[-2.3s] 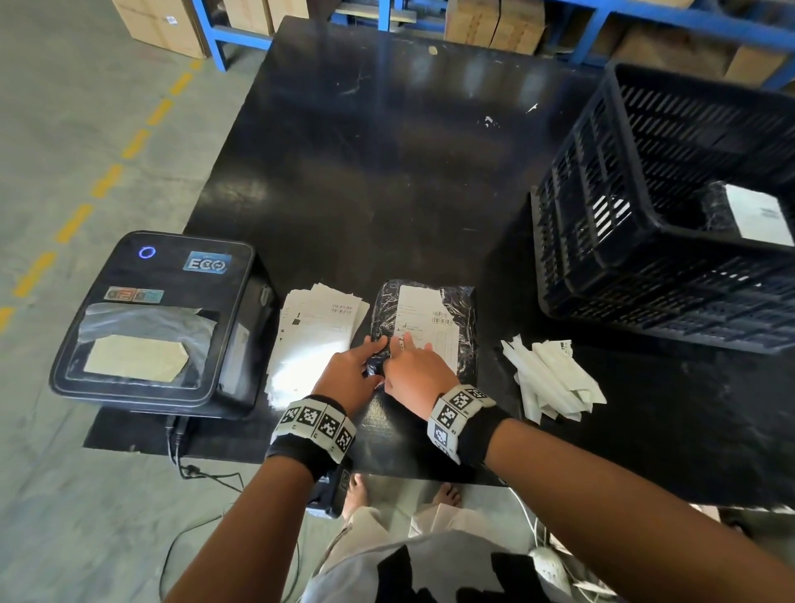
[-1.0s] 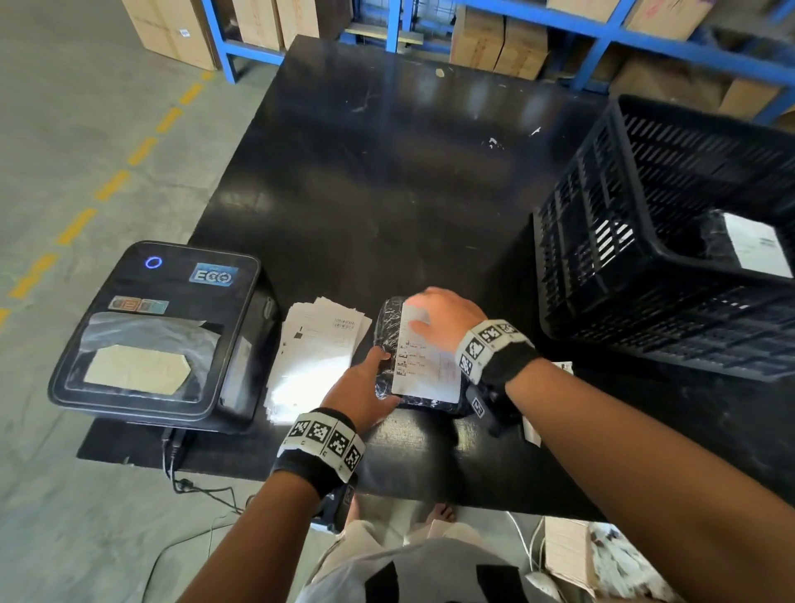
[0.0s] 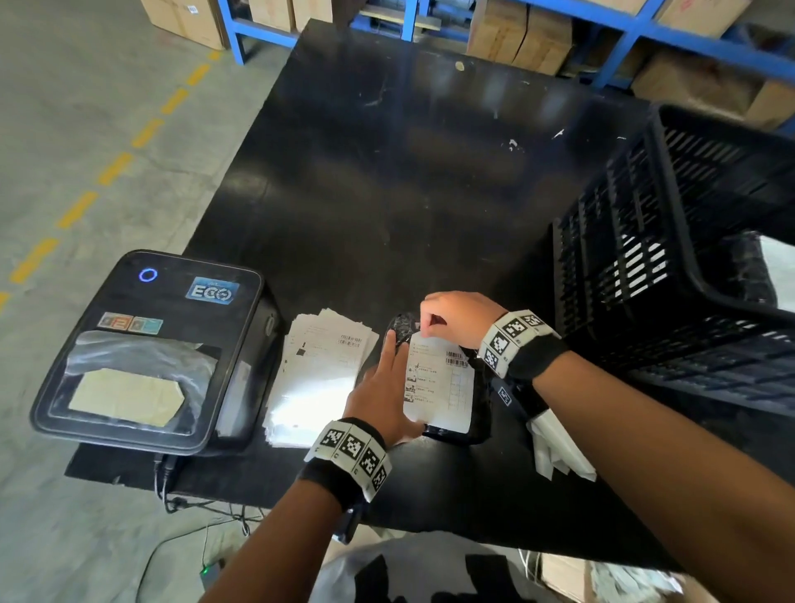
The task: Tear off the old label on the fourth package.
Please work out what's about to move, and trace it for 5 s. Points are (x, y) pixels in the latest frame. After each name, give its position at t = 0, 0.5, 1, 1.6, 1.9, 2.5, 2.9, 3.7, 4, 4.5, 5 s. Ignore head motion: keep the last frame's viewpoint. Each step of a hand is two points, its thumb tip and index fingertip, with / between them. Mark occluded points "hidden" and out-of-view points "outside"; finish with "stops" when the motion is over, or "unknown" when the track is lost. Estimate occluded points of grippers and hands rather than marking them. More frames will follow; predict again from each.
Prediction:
torn white shipping label: (440, 382) (445, 382) (449, 391) (449, 396) (442, 397) (443, 406) (449, 395) (451, 381) (450, 385) (449, 386) (430, 401)
right hand: (424, 329)/(428, 335) (431, 327)/(418, 313) (441, 337)/(446, 352) (448, 349)/(447, 365) (445, 360)/(448, 373) (452, 373)/(462, 397) (475, 381)/(475, 396) (463, 354)/(450, 303) (476, 329)/(468, 298) (478, 364)/(468, 366) (428, 392)/(419, 389)

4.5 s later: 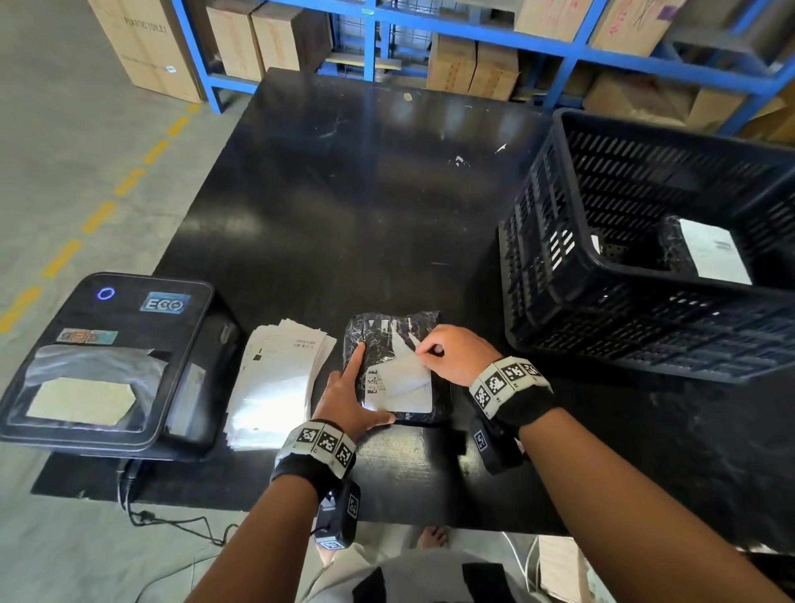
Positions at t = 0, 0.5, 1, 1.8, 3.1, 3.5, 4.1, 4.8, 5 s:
torn white shipping label: (400, 378) (381, 391) (383, 388) (393, 385) (409, 366) (411, 360) (414, 365) (429, 365) (429, 366)
right hand: (423, 354)/(415, 357) (375, 381)/(368, 380) (384, 389)/(380, 371) (394, 373)/(394, 383) (379, 384)/(392, 397) (388, 385)/(398, 396) (417, 381)/(424, 391) (445, 356)/(452, 366) (448, 342)/(438, 369)

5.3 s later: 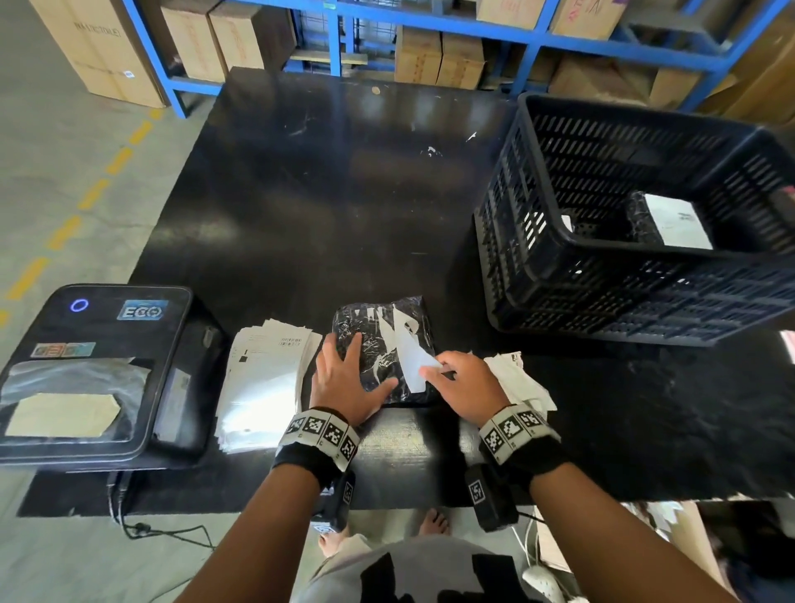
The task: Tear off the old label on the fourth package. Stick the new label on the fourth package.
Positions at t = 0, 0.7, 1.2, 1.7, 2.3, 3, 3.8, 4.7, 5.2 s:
torn white shipping label: (415, 356) (417, 344) (431, 343) (509, 291) (498, 381) (502, 379) (509, 385) stops
fresh white shipping label: (265, 385) (265, 385) (265, 385) (265, 385) (265, 385) (265, 385) (265, 385) (272, 365) (322, 342)
left hand: (395, 377)/(357, 329) (391, 361)/(380, 329) (391, 364)/(382, 330) (394, 367)/(386, 332) (398, 388)/(380, 347) (389, 391)/(378, 348) (281, 408)/(252, 375) (283, 405)/(243, 366) (273, 378)/(263, 354)
right hand: (421, 368)/(429, 376) (430, 354)/(455, 362) (446, 352)/(469, 362) (518, 299)/(540, 319) (496, 405)/(488, 389) (489, 394)/(489, 397) (318, 392)/(310, 394) (297, 371)/(312, 387) (350, 335)/(359, 360)

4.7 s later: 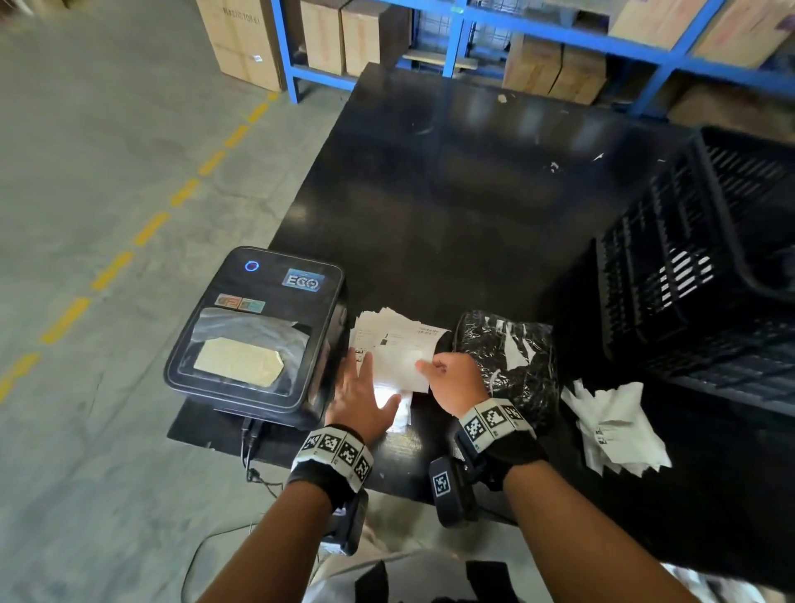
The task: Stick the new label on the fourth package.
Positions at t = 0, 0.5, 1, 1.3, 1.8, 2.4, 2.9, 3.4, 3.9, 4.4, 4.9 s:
fresh white shipping label: (404, 354) (465, 345) (548, 372) (586, 367) (592, 361) (584, 388) (570, 331) (568, 308) (563, 328) (547, 324) (553, 325)
white label backing paper: hidden hidden hidden hidden hidden hidden (610, 354) (732, 425) (636, 418) (649, 409) (649, 409)
left hand: (399, 393)/(366, 348) (403, 366)/(393, 341) (545, 390)/(535, 347) (556, 377)/(557, 342) (555, 365)/(565, 338) (539, 341)/(549, 355) (502, 298)/(510, 311) (501, 268)/(508, 283) (507, 293)/(512, 310) (500, 300)/(500, 310) (522, 375)/(514, 333)
right hand: (421, 364)/(440, 383) (489, 342)/(492, 368) (549, 353)/(546, 359) (560, 345)/(549, 348) (549, 359)/(543, 356) (558, 347)/(557, 349) (646, 369)/(635, 370) (761, 433)/(736, 438) (630, 421)/(632, 420) (597, 349)/(581, 370) (590, 299)/(572, 307)

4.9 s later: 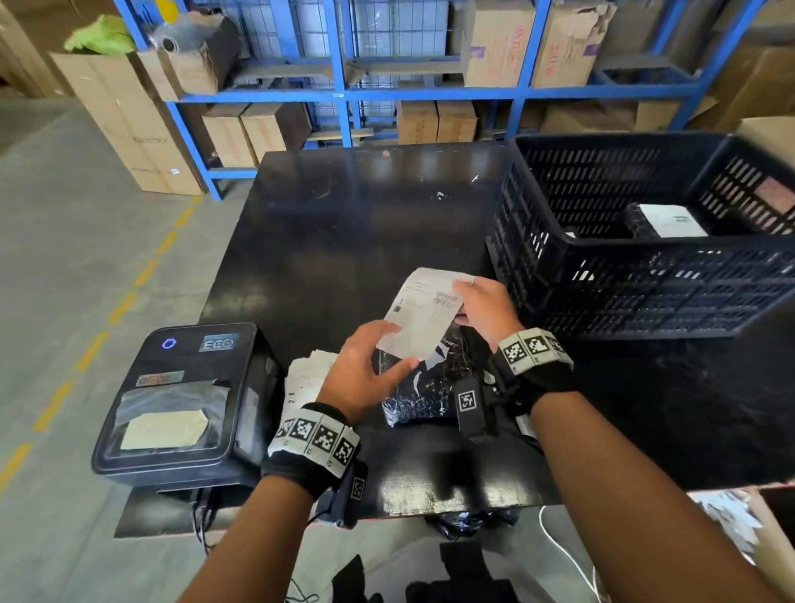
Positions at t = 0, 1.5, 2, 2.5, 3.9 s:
fresh white shipping label: (424, 313) (429, 359) stops
left hand: (414, 362)/(400, 331) (417, 350)/(411, 325) (415, 344)/(411, 331) (413, 353)/(409, 329) (416, 366)/(411, 343)
right hand: (456, 286)/(448, 297) (438, 328)/(437, 317) (437, 328)/(439, 319) (436, 332)/(438, 319) (444, 347)/(443, 331)

